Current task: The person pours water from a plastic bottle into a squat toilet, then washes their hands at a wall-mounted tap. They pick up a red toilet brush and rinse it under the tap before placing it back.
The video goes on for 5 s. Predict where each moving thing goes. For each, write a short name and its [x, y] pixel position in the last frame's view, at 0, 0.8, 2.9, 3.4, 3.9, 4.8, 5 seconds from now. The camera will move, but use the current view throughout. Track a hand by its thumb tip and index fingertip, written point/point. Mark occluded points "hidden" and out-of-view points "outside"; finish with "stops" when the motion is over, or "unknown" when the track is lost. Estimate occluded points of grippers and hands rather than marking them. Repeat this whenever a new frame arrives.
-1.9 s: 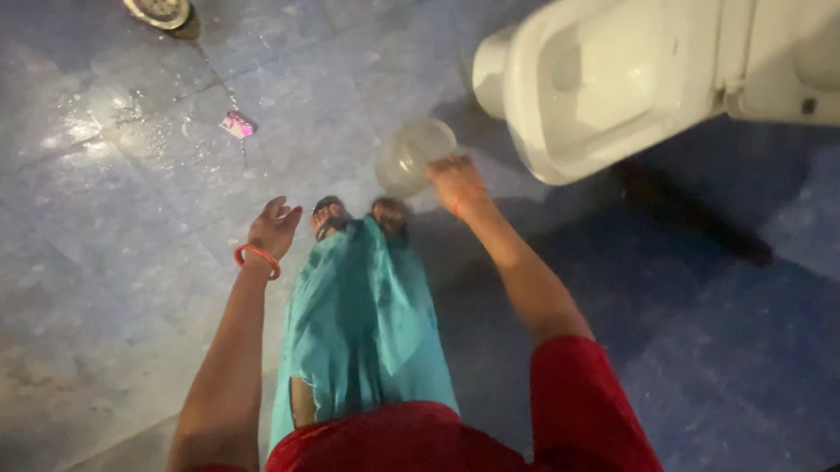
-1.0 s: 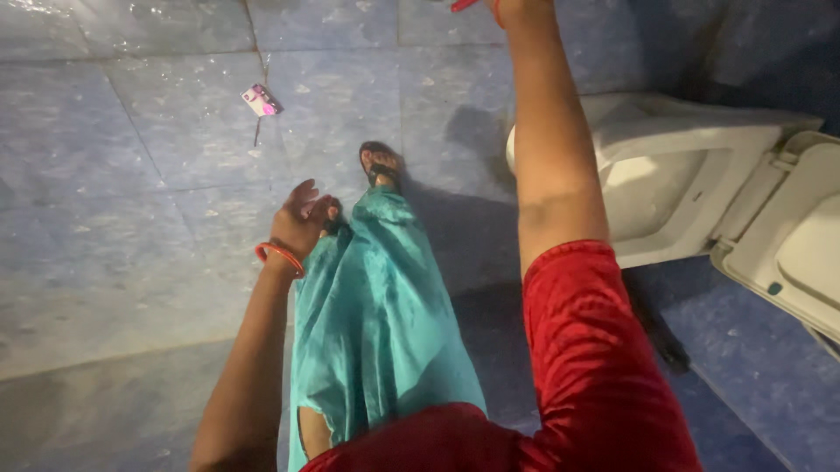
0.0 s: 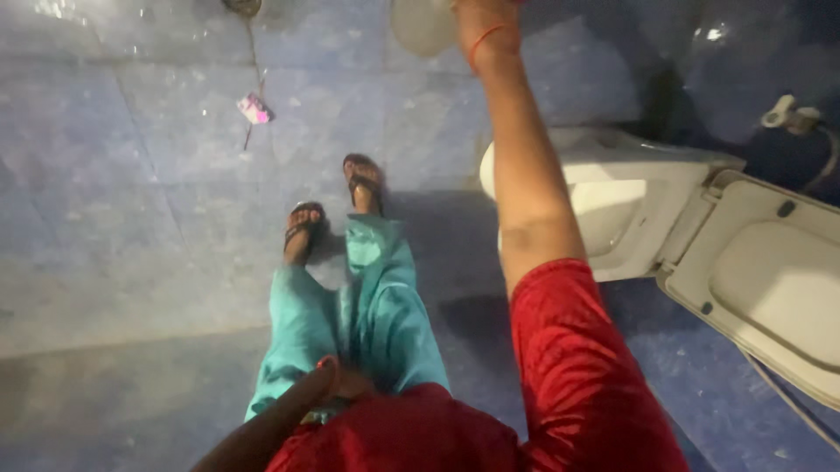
clear ribbed plastic jar: hidden outside hidden hidden [423, 72] [531, 124] [545, 188]
left hand: [365, 325]/[358, 314] [394, 44]/[384, 17] unknown

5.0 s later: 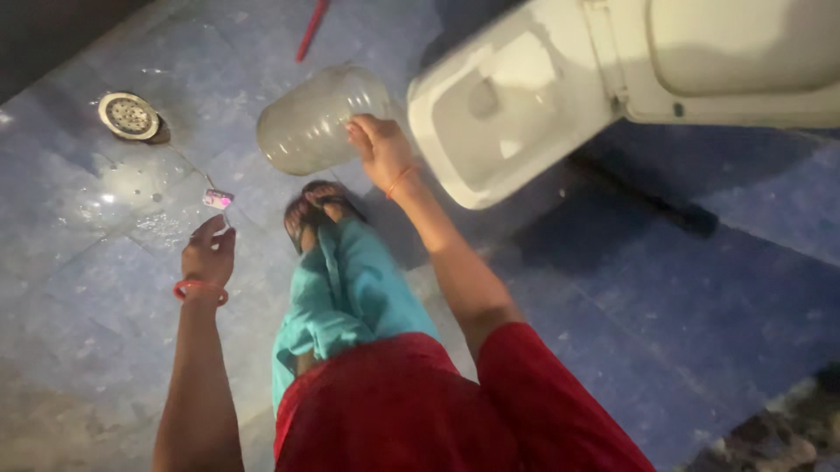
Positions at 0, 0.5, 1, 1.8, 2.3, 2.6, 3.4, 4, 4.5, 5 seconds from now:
clear ribbed plastic jar: [324, 121] [525, 234] [565, 343] [695, 290] [581, 259] [500, 356] [494, 354] [559, 326] [552, 326] [536, 325]
left hand: [232, 232]/[221, 219] [395, 256]/[386, 231] [473, 306]/[470, 281] [507, 293]/[498, 269] [507, 345]/[497, 304] [498, 392]/[498, 365] [490, 379]/[484, 367] [560, 353]/[550, 344] [560, 352]/[546, 343] [545, 351]/[532, 337]
right hand: [352, 127]/[350, 126] [518, 256]/[516, 245] [591, 328]/[584, 313] [681, 237]/[684, 230] [578, 288]/[572, 281] [524, 360]/[517, 354] [670, 293]/[683, 274] [752, 141]/[775, 113] [789, 105]/[789, 84] [746, 131]/[756, 98]

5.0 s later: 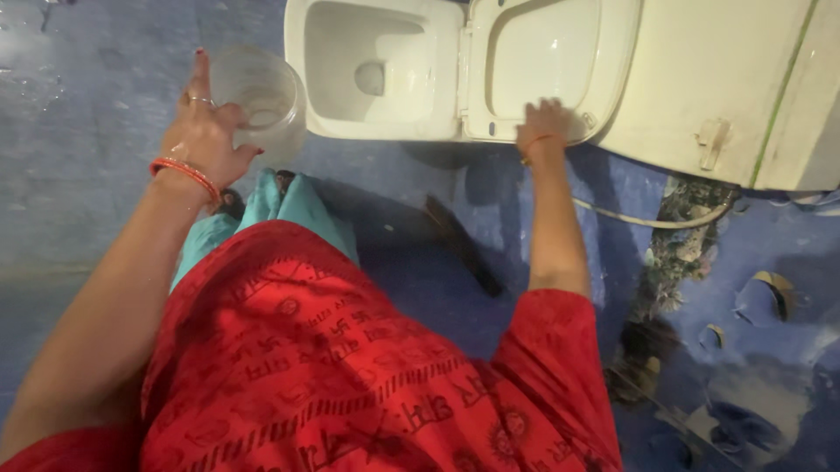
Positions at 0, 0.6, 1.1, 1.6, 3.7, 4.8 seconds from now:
clear ribbed plastic jar: [257, 105] [117, 56] outside outside outside outside
left hand: [255, 152]/[247, 119] [121, 106]/[100, 78] outside outside outside outside
right hand: [516, 126]/[529, 107] [283, 86]/[285, 57] [189, 9]/outside outside unknown

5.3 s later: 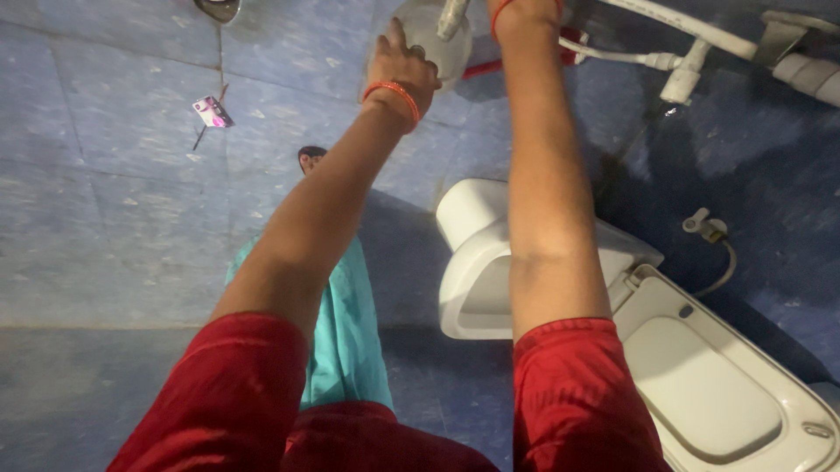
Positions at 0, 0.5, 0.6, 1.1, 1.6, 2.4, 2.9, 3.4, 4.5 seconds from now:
clear ribbed plastic jar: [425, 46] [417, 43] [402, 62] [393, 125] [319, 378] [600, 424] outside [596, 432] outside
left hand: [436, 84]/[422, 71] [438, 81]/[426, 69] [435, 85]/[425, 70] [388, 169]/[382, 159] [312, 405]/[294, 390] outside outside outside [468, 456]/[464, 433]

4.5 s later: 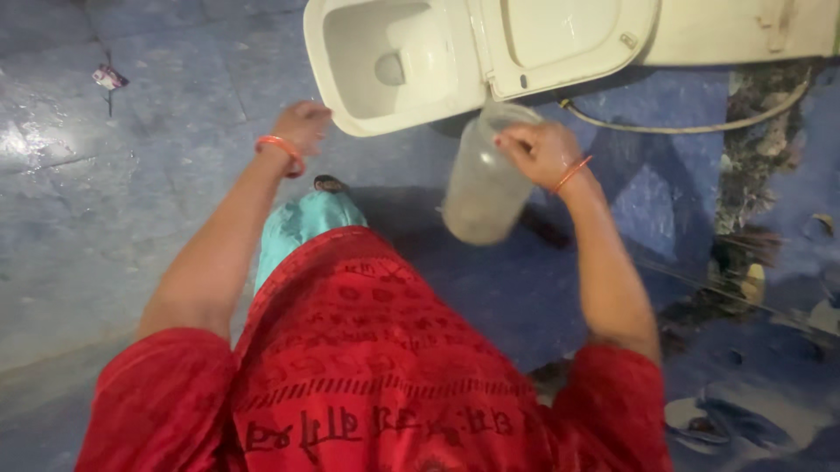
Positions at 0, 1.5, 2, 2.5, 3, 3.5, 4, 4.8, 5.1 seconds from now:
clear ribbed plastic jar: [490, 177] [479, 70] [271, 99] [459, 66] [420, 14] [224, 114] [248, 139] [265, 123] [247, 128]
white toilet seat: [564, 26] [564, 26] [564, 26] [564, 26] [564, 26] outside outside [436, 27] [405, 52]
left hand: [328, 117]/[327, 114] [333, 95]/[316, 86] [162, 112]/[207, 82] [459, 113]/[427, 25] [409, 44]/[351, 11] [181, 131]/[160, 143] [218, 160]/[184, 168] [230, 150]/[198, 150] [212, 152]/[179, 161]
right hand: [501, 141]/[506, 144] [497, 87]/[505, 84] [369, 120]/[354, 119] [488, 61]/[467, 38] [548, 31]/[555, 20] [578, 40]/[582, 29] [582, 44]/[601, 4] [432, 85]/[460, 44] [411, 116]/[413, 104]

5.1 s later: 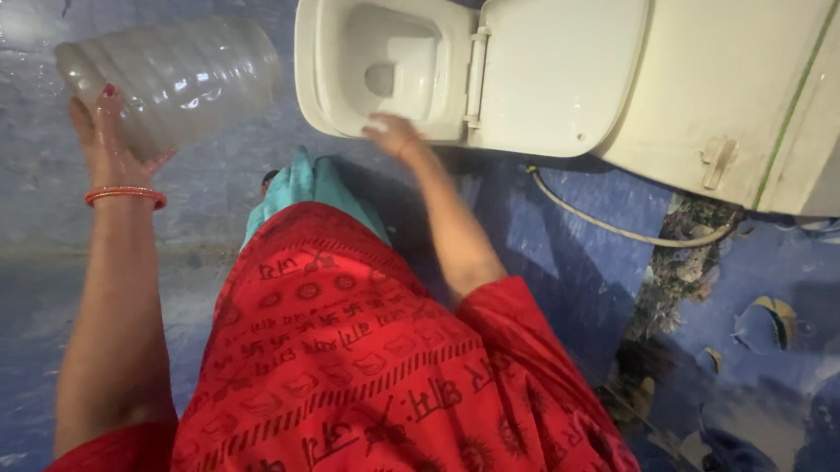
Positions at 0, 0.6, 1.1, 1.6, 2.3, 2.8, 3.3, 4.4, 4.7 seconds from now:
clear ribbed plastic jar: [173, 81] [214, 65] [194, 71] [179, 88] [221, 107] [237, 113] [207, 97] [237, 93] [295, 88]
white toilet lid: [562, 72] [558, 79] [468, 64] [462, 78] [549, 122] [548, 128] [543, 122] [541, 154] [541, 154]
left hand: [113, 92]/[76, 88] [155, 74]/[121, 61] [130, 83]/[111, 72] [111, 94]/[90, 80] [150, 95]/[114, 71] [176, 105]/[136, 80] [153, 95]/[115, 82] [179, 66]/[153, 52] [242, 74]/[216, 54]
right hand: [370, 130]/[377, 120] [574, 118]/[624, 111] [434, 125]/[470, 92] [445, 127]/[476, 90] [592, 134]/[605, 138] [578, 128]/[599, 131] [571, 132]/[591, 131] [501, 162]/[519, 157] [490, 134]/[516, 121]

